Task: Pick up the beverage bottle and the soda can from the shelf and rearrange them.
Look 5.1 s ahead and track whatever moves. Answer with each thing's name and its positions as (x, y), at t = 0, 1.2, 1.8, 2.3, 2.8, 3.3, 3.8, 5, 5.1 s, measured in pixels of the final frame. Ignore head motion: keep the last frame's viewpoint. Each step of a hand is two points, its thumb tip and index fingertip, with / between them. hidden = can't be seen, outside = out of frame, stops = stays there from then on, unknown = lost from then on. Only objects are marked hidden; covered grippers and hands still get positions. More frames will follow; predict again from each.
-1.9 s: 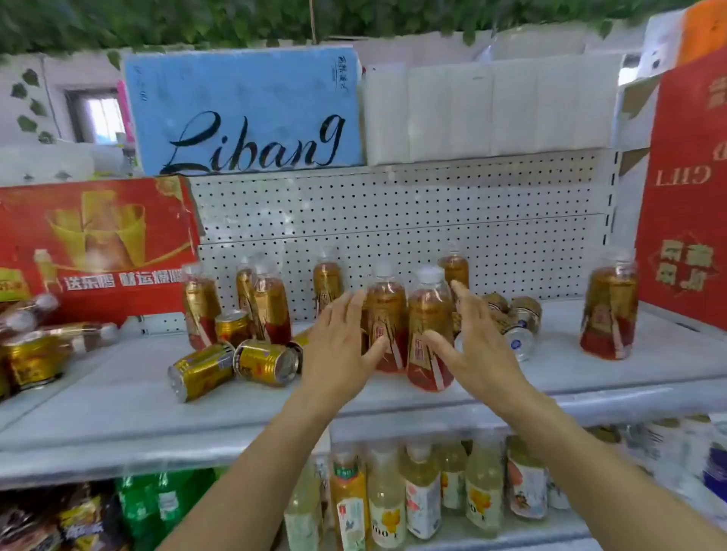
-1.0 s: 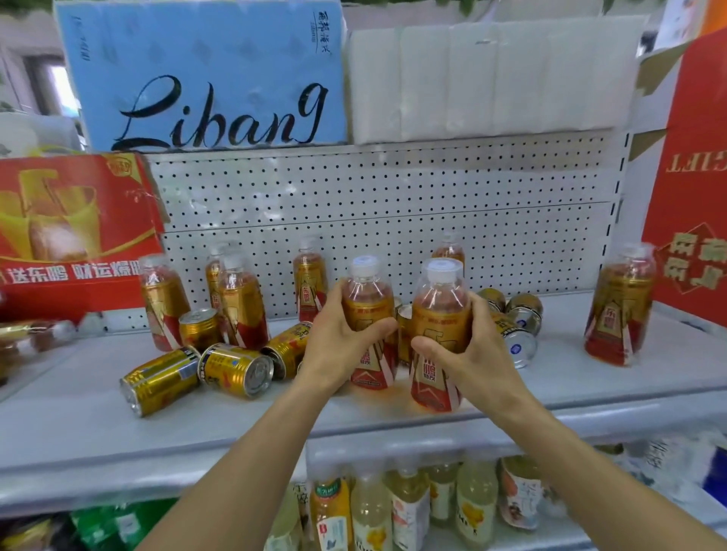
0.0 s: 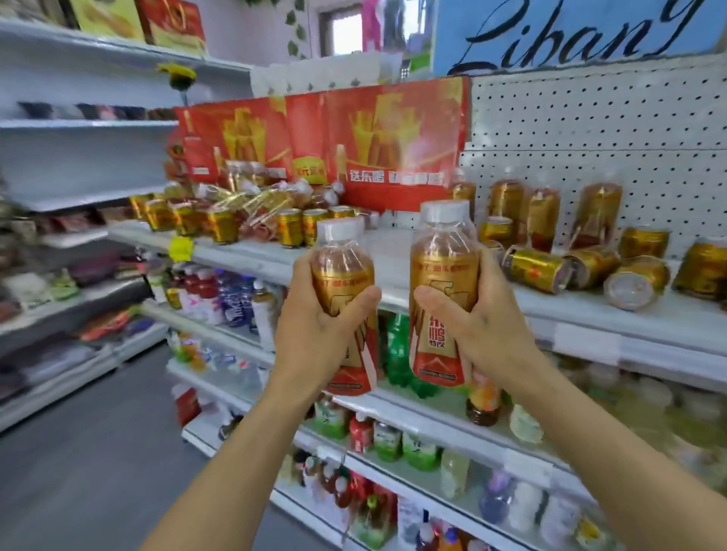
gold and red drink bottle: (345, 307) (79, 211) (66, 183) (125, 173) (169, 182) (179, 186) stops
gold and red drink bottle: (444, 293) (136, 197) (97, 179) (113, 169) (126, 170) (132, 176) (146, 192) stops
left hand: (376, 289)/(335, 252) (90, 197)/(75, 186) (74, 173)/(65, 162) (128, 167)/(127, 156) (171, 177)/(171, 164) (177, 180)/(181, 169) (125, 191)/(149, 180) (133, 202)/(142, 190) (132, 201)/(143, 190)
right hand: (419, 288)/(446, 244) (122, 192)/(138, 178) (84, 172)/(111, 163) (107, 165)/(121, 151) (121, 167)/(134, 156) (126, 174)/(142, 161) (141, 190)/(155, 175) (149, 192)/(152, 188) (150, 194)/(150, 190)

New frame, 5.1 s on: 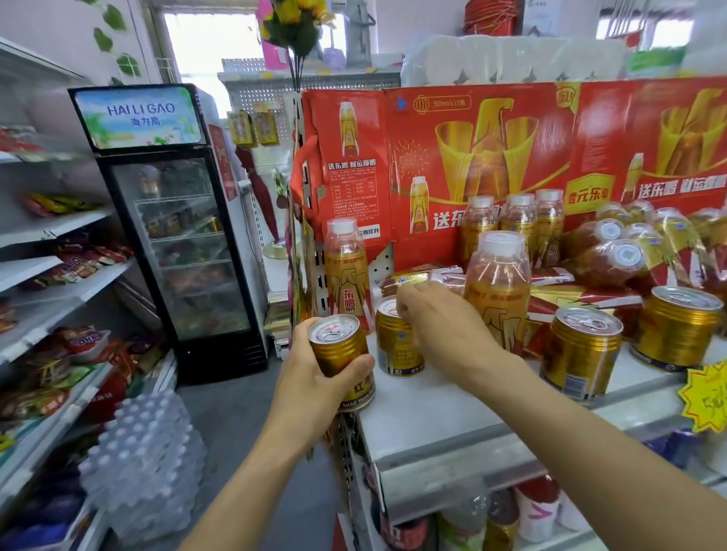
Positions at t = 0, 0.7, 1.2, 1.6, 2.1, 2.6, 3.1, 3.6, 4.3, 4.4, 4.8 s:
gold Red Bull can: (343, 362) (318, 382) (435, 422) outside outside outside outside outside outside outside outside
gold Red Bull can: (399, 336) (387, 345) (547, 373) outside outside outside outside outside outside outside outside
left hand: (371, 357)/(330, 314) (353, 374)/(318, 336) (496, 413)/(418, 345) outside outside outside outside outside outside outside outside
right hand: (413, 313)/(400, 304) (364, 355)/(386, 293) (526, 390)/(549, 305) outside outside outside outside outside outside outside outside

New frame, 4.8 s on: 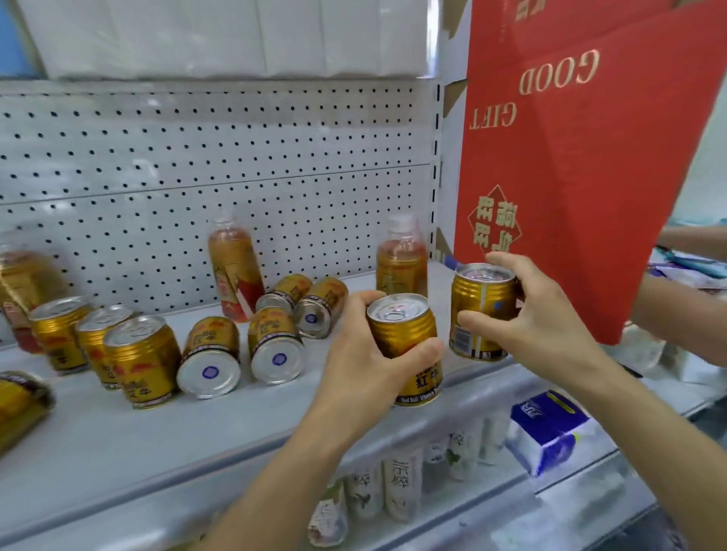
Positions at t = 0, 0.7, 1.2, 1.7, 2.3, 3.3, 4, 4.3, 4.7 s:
gold Red Bull can: (406, 349) (362, 331) (357, 337) (357, 341) (357, 341) (357, 341) hidden hidden hidden
gold and red drink bottle: (235, 269) (235, 269) (235, 269) (236, 267) (240, 266) (12, 512) hidden hidden hidden
gold and red drink bottle: (402, 261) (402, 261) (402, 261) (398, 285) (382, 279) (277, 428) hidden hidden hidden
left hand: (444, 342)/(391, 293) (397, 320)/(345, 285) (393, 334)/(338, 293) (259, 246)/(200, 223) (257, 252)/(234, 240) (16, 485)/outside unknown
right hand: (459, 318)/(482, 252) (461, 317)/(478, 264) (418, 274)/(439, 221) (370, 274)/(393, 235) (348, 268)/(366, 239) (183, 449)/(230, 331) unknown

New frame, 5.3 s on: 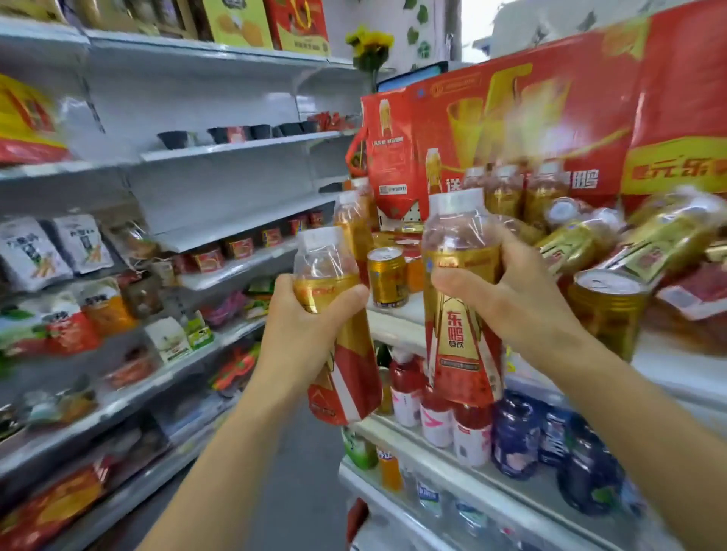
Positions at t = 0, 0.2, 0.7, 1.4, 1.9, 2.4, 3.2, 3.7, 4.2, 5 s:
gold and red drink bottle: (335, 326) (271, 290) (290, 240) (331, 227) (335, 223) (341, 210) (341, 210) (341, 210) (341, 210) hidden
gold and red drink bottle: (462, 299) (385, 276) (338, 244) (297, 237) (316, 236) (324, 237) (324, 237) (324, 237) (324, 237) hidden
gold Red Bull can: (387, 276) (387, 276) (387, 276) (387, 276) (387, 276) (387, 276) (387, 276) (387, 273) (369, 256) outside
gold Red Bull can: (470, 287) (470, 287) (470, 287) (470, 287) (470, 287) (470, 287) (463, 290) (486, 296) (444, 264) hidden
left hand: (362, 285)/(328, 277) (291, 261)/(276, 254) (301, 220)/(293, 216) (338, 215)/(336, 208) (335, 231)/(343, 214) (322, 227)/(330, 211) (364, 289)/(364, 241) (404, 279)/(386, 248) (385, 262)/(379, 230) outside
right hand: (434, 275)/(446, 237) (354, 253)/(374, 224) (303, 227)/(334, 204) (273, 221)/(289, 199) (294, 227)/(314, 201) (304, 228)/(322, 191) (417, 284)/(451, 260) (437, 281)/(501, 264) (403, 251)/(440, 218) unknown

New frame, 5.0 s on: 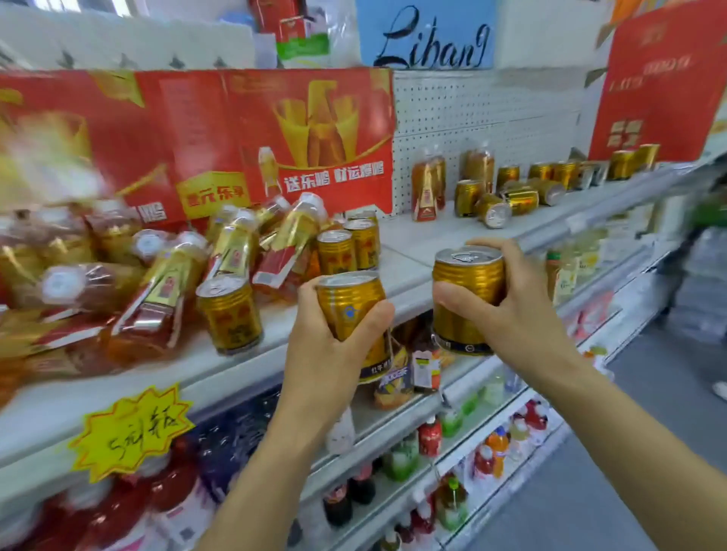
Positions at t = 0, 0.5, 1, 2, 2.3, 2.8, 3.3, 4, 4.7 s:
gold Red Bull can: (356, 325) (583, 235) (611, 178) (618, 124) (559, 131) (518, 168) stops
gold Red Bull can: (468, 300) (658, 224) (659, 174) (643, 120) (586, 123) (534, 165) stops
left hand: (390, 303)/(351, 276) (611, 218)/(569, 215) (629, 165)/(598, 163) (623, 114)/(607, 119) (567, 123)/(544, 120) (523, 168)/(506, 161) (525, 163)/(502, 152) (579, 147)/(561, 131) (448, 171)/(419, 164)
right hand: (440, 282)/(466, 239) (641, 206)/(653, 181) (647, 161)/(656, 145) (639, 112)/(631, 111) (584, 119)/(576, 111) (535, 165)/(529, 158) (536, 161)/(522, 150) (589, 129)/(573, 120) (489, 166)/(478, 155)

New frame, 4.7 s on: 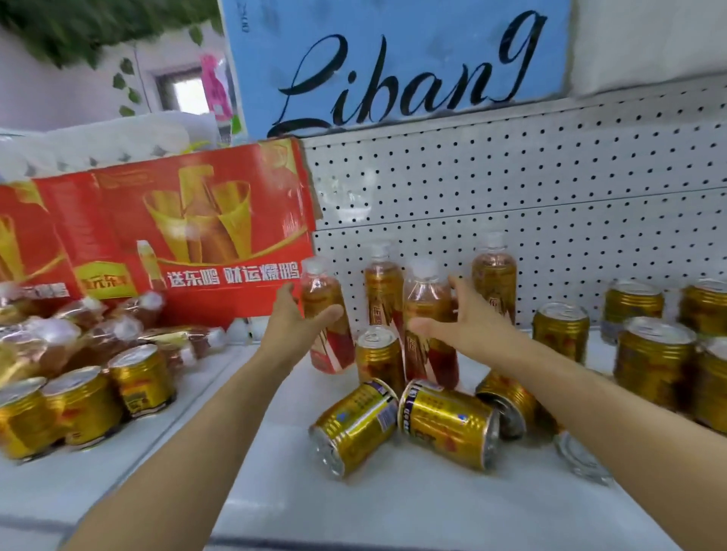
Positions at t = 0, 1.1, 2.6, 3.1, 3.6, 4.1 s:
gold and red drink bottle: (326, 317) (256, 332) outside outside outside outside
gold and red drink bottle: (429, 326) (456, 300) outside outside outside outside
left hand: (339, 308)/(302, 285) (287, 307)/(223, 282) outside outside outside outside
right hand: (409, 322)/(437, 282) (409, 293)/(444, 233) outside outside outside outside

